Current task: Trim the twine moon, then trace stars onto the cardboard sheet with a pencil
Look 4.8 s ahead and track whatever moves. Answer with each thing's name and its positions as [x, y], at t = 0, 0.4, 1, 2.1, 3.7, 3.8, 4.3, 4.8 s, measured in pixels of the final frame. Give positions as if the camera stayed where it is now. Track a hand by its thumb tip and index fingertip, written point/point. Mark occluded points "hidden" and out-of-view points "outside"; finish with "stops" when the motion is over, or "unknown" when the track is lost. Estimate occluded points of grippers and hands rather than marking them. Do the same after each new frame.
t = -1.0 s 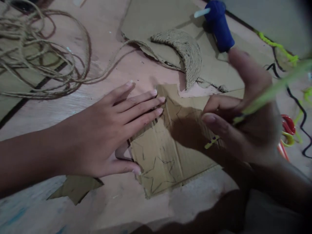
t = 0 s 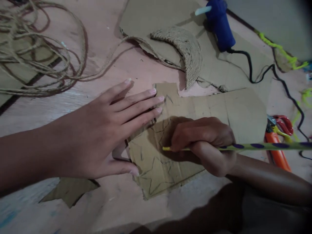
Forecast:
yellow-green pencil with purple dots: [236, 147] [230, 149] [228, 148] [227, 146] [216, 78] [227, 83] [238, 161] [231, 147]
right hand: [178, 141]/[178, 161] [176, 140]/[183, 161] [176, 138]/[182, 158] [175, 137]/[180, 158] [183, 120]/[225, 64] [192, 115]/[219, 74] [244, 145]/[176, 149] [180, 137]/[174, 154]

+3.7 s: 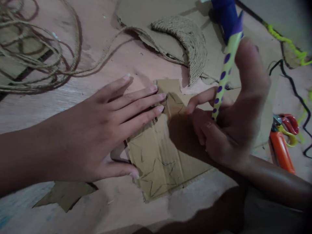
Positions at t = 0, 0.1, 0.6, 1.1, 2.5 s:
yellow-green pencil with purple dots: [225, 72] [239, 77] [252, 168] [240, 150] [236, 148]
right hand: [186, 120]/[239, 54] [196, 113]/[231, 66] [261, 151]/[179, 151] [183, 138]/[176, 155] [183, 137]/[180, 159]

